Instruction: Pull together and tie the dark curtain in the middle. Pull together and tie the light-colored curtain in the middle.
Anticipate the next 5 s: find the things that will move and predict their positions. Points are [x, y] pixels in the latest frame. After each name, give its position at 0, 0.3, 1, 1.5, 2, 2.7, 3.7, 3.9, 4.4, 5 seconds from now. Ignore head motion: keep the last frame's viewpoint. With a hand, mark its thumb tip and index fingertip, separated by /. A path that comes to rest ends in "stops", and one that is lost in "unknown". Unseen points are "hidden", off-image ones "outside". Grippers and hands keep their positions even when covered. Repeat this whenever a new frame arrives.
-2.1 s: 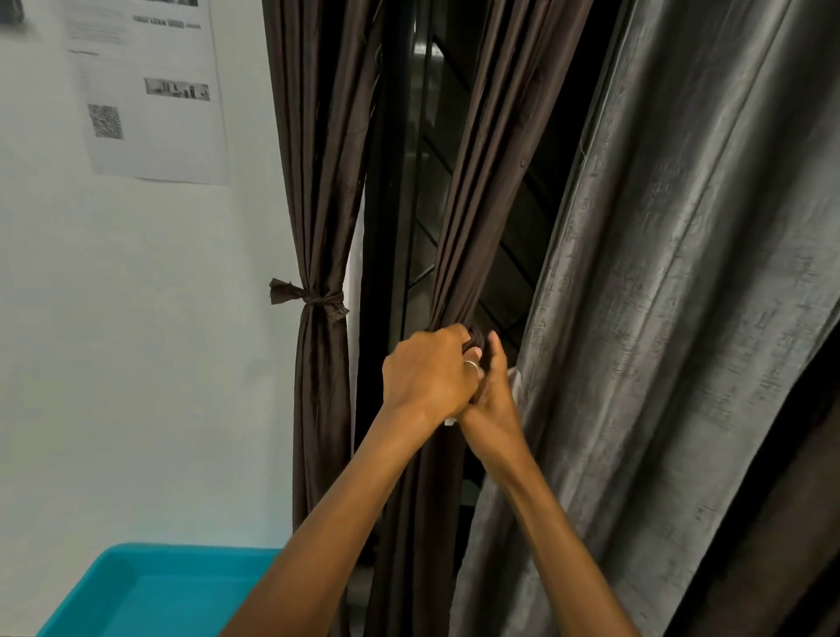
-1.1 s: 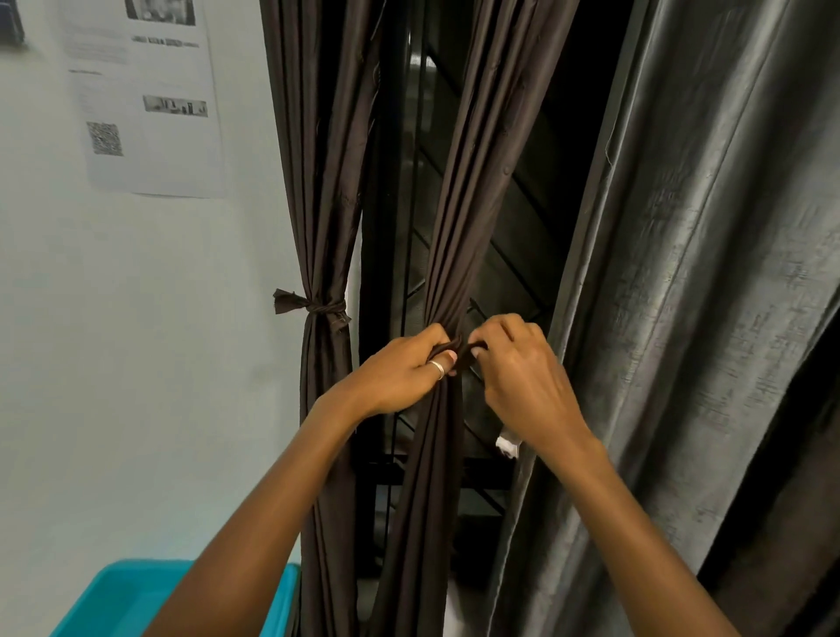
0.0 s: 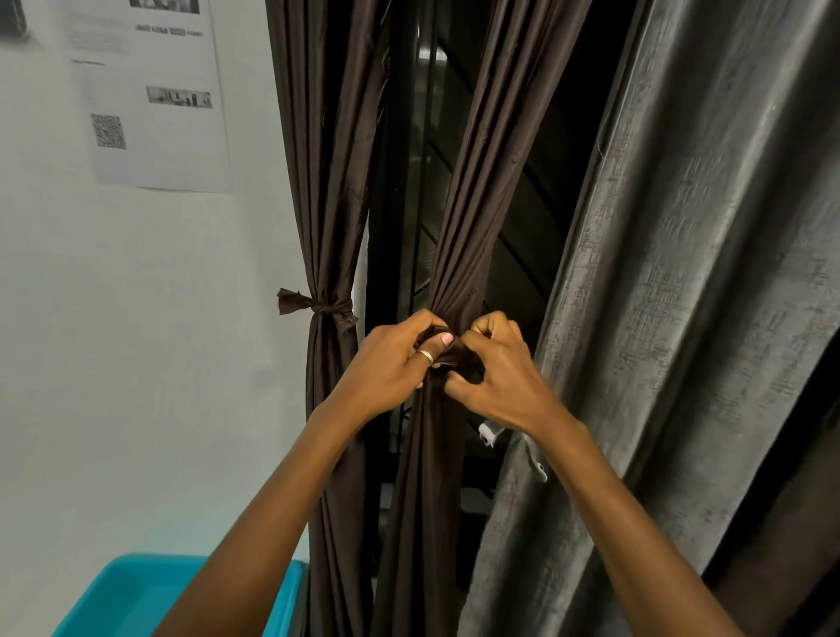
dark brown curtain: [457, 305] [460, 307] [472, 311] [479, 319] [491, 319] [500, 317] [506, 332] [508, 322] stops
dark brown fabric tie: [449, 349] [457, 357] [467, 353] [479, 356] [496, 356] [488, 351] [510, 363] [521, 357] [503, 339] [503, 339]
light gray fabric tie: [512, 436] [502, 439] [503, 436] [516, 423] [521, 440] [519, 438] [533, 440] [543, 426] [558, 447] [589, 481]
left hand: [446, 336]/[448, 333] [452, 339]/[457, 331] [452, 342]/[449, 329] [449, 353]/[446, 342] [489, 384]/[488, 367] [498, 346]/[482, 323] [502, 350]/[477, 329] [509, 365]/[493, 344] [536, 417]/[538, 420] [617, 433]/[594, 443]
right hand: [446, 375]/[462, 367] [455, 371]/[463, 368] [486, 362]/[489, 355] [517, 357]/[524, 358] [484, 355]/[494, 330] [501, 353]/[494, 345] [526, 368]/[517, 359] [567, 384]/[564, 378] [550, 409]/[569, 432] [586, 443]/[582, 451]

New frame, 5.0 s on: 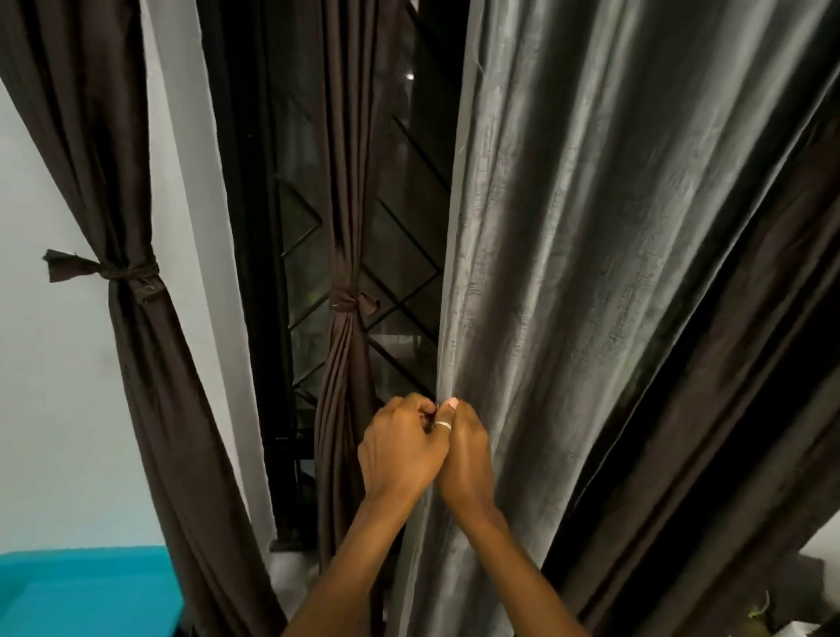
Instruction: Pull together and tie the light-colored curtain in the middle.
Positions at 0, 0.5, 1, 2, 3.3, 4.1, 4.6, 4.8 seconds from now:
light gray curtain: [545, 296] [541, 311] [503, 303] [568, 315] [573, 321] [569, 324] [556, 317] [562, 321]
light gray fabric tie: [429, 451] [451, 484] [352, 503] [448, 517] [470, 520] [466, 510] [451, 502] [457, 504]
left hand: [453, 400]/[437, 411] [421, 401]/[424, 437] [375, 395]/[373, 403] [469, 395]/[458, 415] [488, 410]/[479, 437] [485, 394]/[467, 425] [470, 387]/[451, 419] [475, 390]/[456, 422]
right hand: [434, 411]/[433, 419] [456, 442]/[459, 425] [535, 384]/[553, 410] [453, 430]/[449, 420] [498, 422]/[495, 439] [566, 410]/[598, 395] [587, 399]/[624, 376] [560, 399]/[591, 379]

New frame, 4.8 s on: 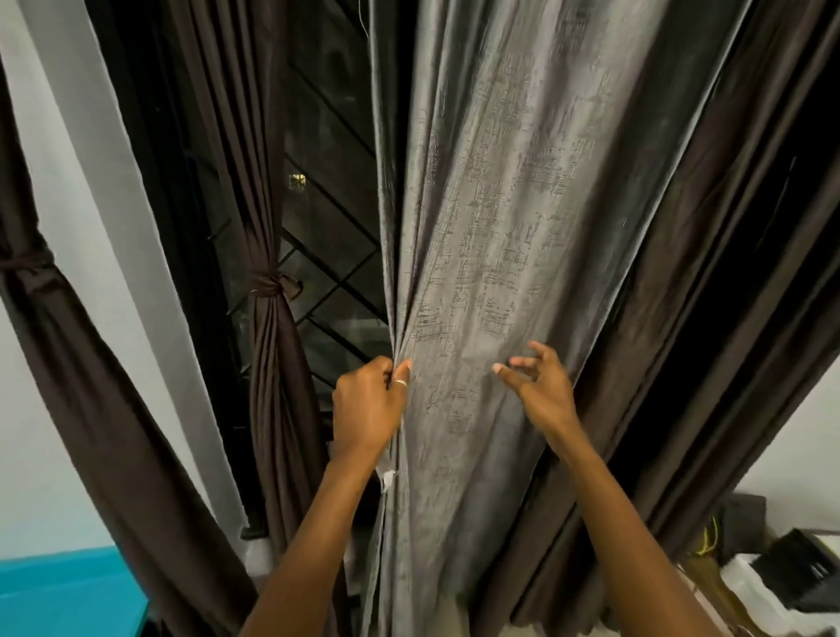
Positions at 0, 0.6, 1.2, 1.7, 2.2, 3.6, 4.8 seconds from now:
light gray curtain: [486, 289] [476, 291] [515, 287] [526, 289] [502, 285] [490, 295] [478, 298]
light gray fabric tie: [387, 475] [371, 473] [421, 480] [434, 483] [408, 481] [426, 487] [364, 476]
left hand: [406, 363]/[384, 396] [391, 360]/[367, 393] [429, 377]/[416, 406] [443, 376]/[432, 396] [427, 377]/[407, 398] [442, 385]/[428, 405] [429, 396]/[395, 413]
right hand: [495, 367]/[527, 345] [510, 368]/[519, 361] [440, 391]/[436, 396] [435, 413]/[426, 390] [568, 370]/[603, 352] [448, 404]/[440, 406] [481, 403]/[470, 373]

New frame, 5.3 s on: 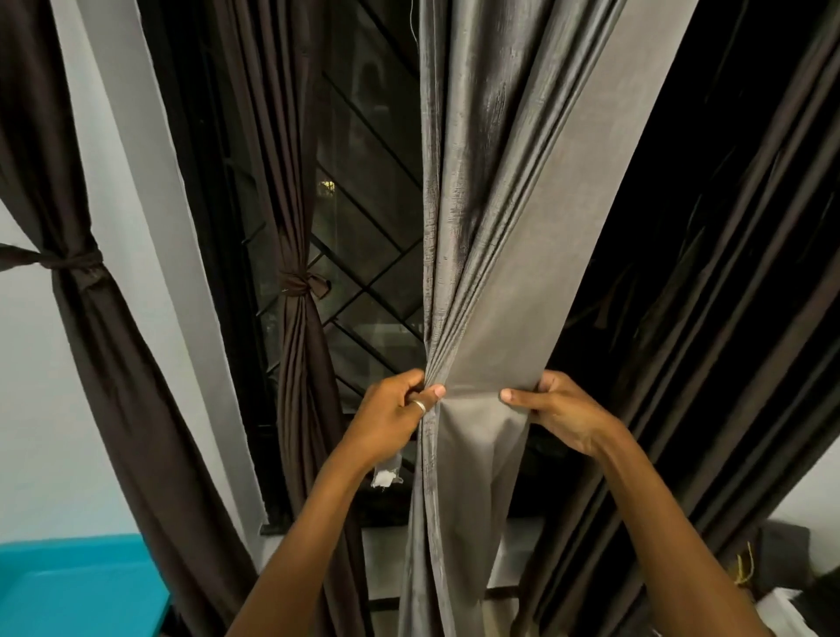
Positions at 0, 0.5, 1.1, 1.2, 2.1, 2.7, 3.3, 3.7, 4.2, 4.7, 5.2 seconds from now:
light gray curtain: [496, 302] [497, 307] [501, 309] [500, 309] [489, 308] [498, 305] [494, 306] [499, 303] [497, 301] [486, 308] [474, 309]
light gray fabric tie: [387, 470] [433, 492] [398, 488] [396, 490] [423, 501] [461, 423] [448, 414] [445, 413] [457, 418] [506, 383] [496, 385]
left hand: [442, 389]/[410, 405] [448, 392]/[441, 401] [441, 393]/[427, 364] [436, 396]/[438, 386] [458, 407]/[467, 372] [446, 416]/[443, 388] [433, 416]/[421, 407] [431, 427]/[434, 404] [432, 391]/[426, 376] [499, 405]/[469, 396] [456, 385]/[457, 390]
right hand: [502, 398]/[492, 378] [472, 408]/[496, 407] [508, 413]/[511, 385] [514, 406]/[510, 385] [443, 424]/[459, 397] [458, 433]/[460, 419] [468, 432]/[456, 410] [475, 434]/[465, 422] [470, 436]/[455, 408] [448, 433]/[440, 412] [508, 397]/[514, 366]

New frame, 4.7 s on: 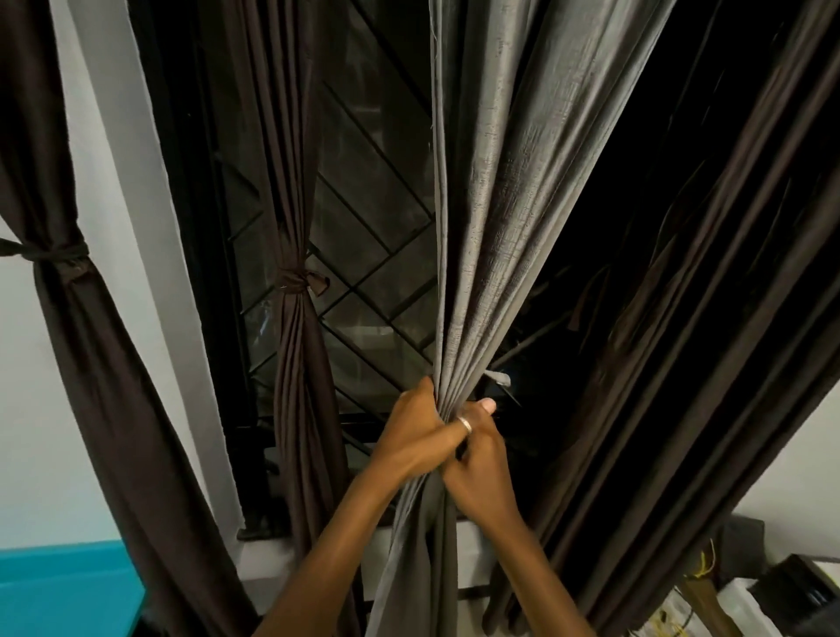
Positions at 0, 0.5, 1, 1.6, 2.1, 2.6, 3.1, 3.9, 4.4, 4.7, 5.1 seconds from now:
light gray curtain: [478, 309] [466, 309] [458, 299] [450, 306] [453, 310] [442, 311] [429, 314] [412, 308] [414, 310] [427, 310] [427, 305]
light gray fabric tie: [496, 381] [486, 383] [389, 487] [458, 442] [448, 440] [445, 429] [448, 421] [429, 406] [428, 419] [419, 412] [417, 391]
left hand: [491, 401]/[459, 394] [447, 383]/[447, 389] [451, 389]/[446, 386] [440, 379]/[410, 383] [452, 384]/[423, 397] [444, 389]/[413, 385] [439, 404]/[404, 372] [418, 406]/[420, 370] [401, 402]/[411, 368] [405, 419]/[424, 378] [398, 423]/[408, 393]
right hand: [439, 430]/[432, 409] [498, 394]/[504, 365] [455, 394]/[438, 374] [465, 397]/[451, 408] [461, 399]/[454, 388] [448, 411]/[437, 389] [406, 438]/[431, 397] [395, 428]/[401, 399] [435, 428]/[433, 434] [438, 418]/[425, 412] [427, 389]/[423, 388]

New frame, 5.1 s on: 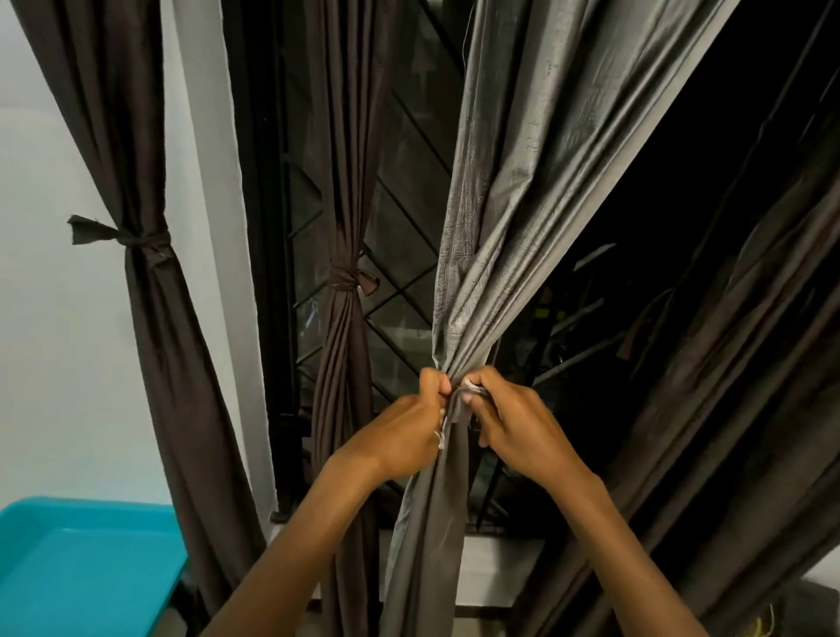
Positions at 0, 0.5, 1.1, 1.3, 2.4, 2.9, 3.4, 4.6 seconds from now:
light gray curtain: [475, 313] [489, 315] [488, 320] [490, 317] [482, 319] [484, 319] [495, 323] [517, 350]
light gray fabric tie: [458, 398] [462, 393] [473, 405] [477, 409] [468, 424] [465, 420] [470, 425] [493, 433]
left hand: [436, 428]/[449, 399] [451, 414]/[455, 404] [457, 409]/[469, 383] [455, 411]/[474, 378] [456, 413]/[470, 360] [453, 410]/[475, 371] [464, 414]/[481, 379] [476, 432]/[480, 414]
right hand: [468, 397]/[464, 395] [464, 400]/[485, 383] [488, 406]/[495, 413] [491, 421]/[492, 421] [457, 441]/[469, 412] [473, 440]/[459, 407] [464, 442]/[472, 415] [505, 446]/[513, 423]

